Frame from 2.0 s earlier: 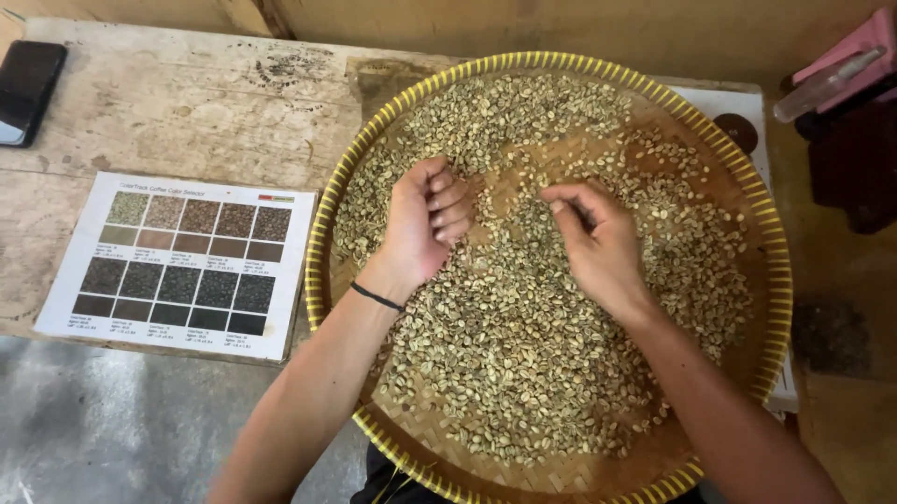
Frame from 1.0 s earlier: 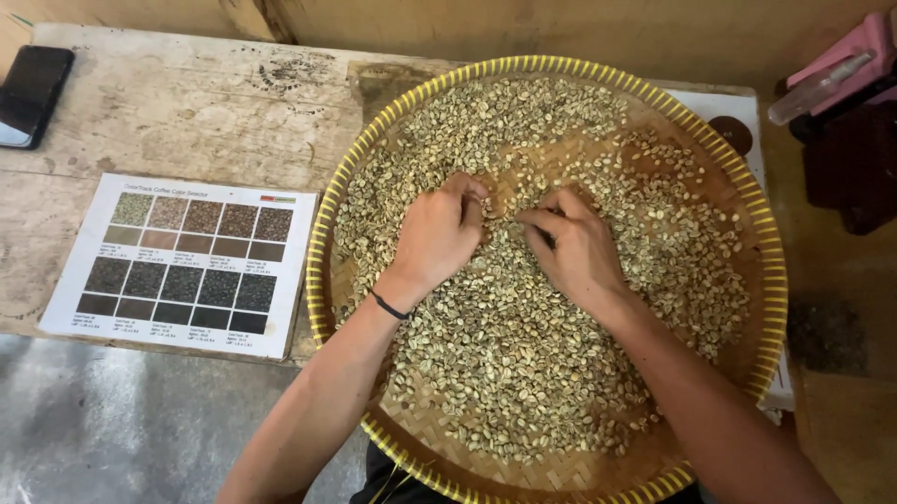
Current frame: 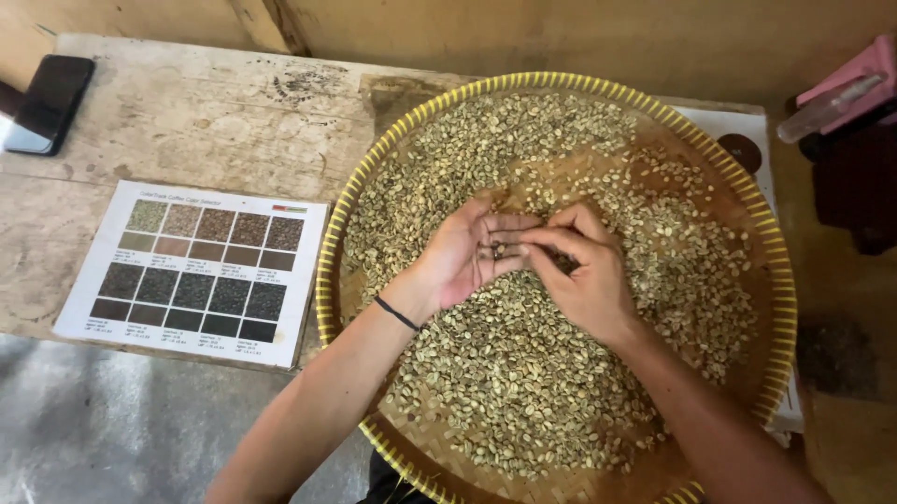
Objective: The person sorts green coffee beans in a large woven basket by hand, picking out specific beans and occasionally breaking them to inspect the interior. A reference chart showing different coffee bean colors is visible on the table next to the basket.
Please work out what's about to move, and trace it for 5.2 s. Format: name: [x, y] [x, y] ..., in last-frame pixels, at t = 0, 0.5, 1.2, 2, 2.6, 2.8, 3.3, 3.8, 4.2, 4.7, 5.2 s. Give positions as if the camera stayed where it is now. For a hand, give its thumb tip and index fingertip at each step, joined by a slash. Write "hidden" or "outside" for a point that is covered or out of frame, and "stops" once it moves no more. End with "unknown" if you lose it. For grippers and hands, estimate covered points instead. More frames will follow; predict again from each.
single green coffee bean: hidden hidden hidden hidden hidden hidden hidden hidden [533, 296] [547, 260] [548, 256]
left hand: [481, 185]/[537, 217] [415, 154]/[415, 189] [392, 152]/[386, 192] [488, 282]/[497, 275] [494, 233]/[492, 226] [486, 210]/[486, 210] [497, 230]/[498, 225] [521, 314]/[527, 300] [521, 309]/[526, 291] [539, 272]/[544, 262] [541, 266]/[542, 266]
right hand: [527, 250]/[522, 238] [523, 280]/[505, 273] [489, 418]/[435, 387] [494, 407]/[452, 384] [486, 363]/[451, 341] [514, 279]/[485, 251] [615, 201]/[598, 185] [556, 315]/[546, 307] [557, 309]/[545, 301] [563, 268]/[558, 269] [563, 262]/[554, 262]

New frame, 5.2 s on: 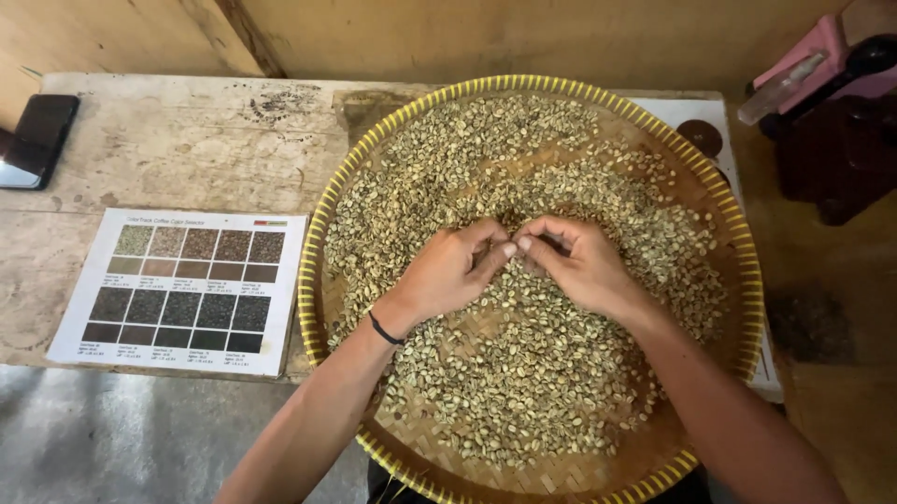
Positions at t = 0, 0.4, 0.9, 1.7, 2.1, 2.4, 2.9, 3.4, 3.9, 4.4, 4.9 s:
single green coffee bean: [514, 245] hidden hidden hidden [523, 228] [552, 256] [577, 291] [585, 292] [575, 271] [533, 239] [515, 244]
left hand: [508, 255]/[509, 255] [520, 210]/[531, 217] [550, 220]/[560, 238] [509, 211]/[526, 224] [508, 218]/[526, 242] [539, 239]/[550, 265] [571, 278]/[573, 293] [580, 294]/[584, 299] [571, 272]/[577, 275] [526, 242]/[533, 242] [515, 251]/[516, 251]
right hand: [529, 250]/[521, 251] [525, 223]/[498, 233] [538, 224]/[516, 236] [534, 222]/[503, 241] [546, 246]/[562, 292] [571, 282]/[567, 299] [883, 232]/[846, 298] outside outside [550, 247]/[537, 243] [529, 249]/[521, 250]

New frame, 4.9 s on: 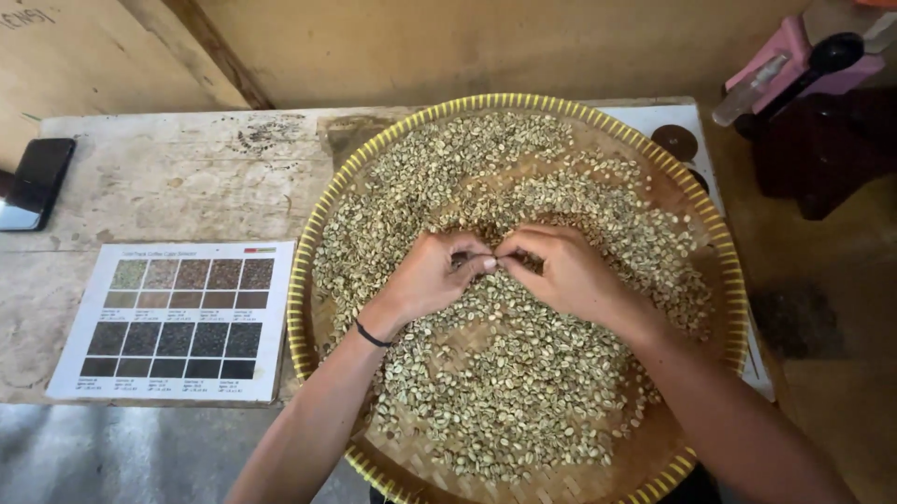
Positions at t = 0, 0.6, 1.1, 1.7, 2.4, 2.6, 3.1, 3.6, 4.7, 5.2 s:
left hand: [494, 266]/[496, 266] [497, 264]/[503, 263] [491, 257]/[505, 253] stops
right hand: [509, 263]/[502, 265] [511, 262]/[506, 257] [509, 255]/[504, 249] [508, 254]/[506, 248] [513, 255]/[517, 258] [516, 245]/[513, 247] [511, 248]/[509, 248] stops

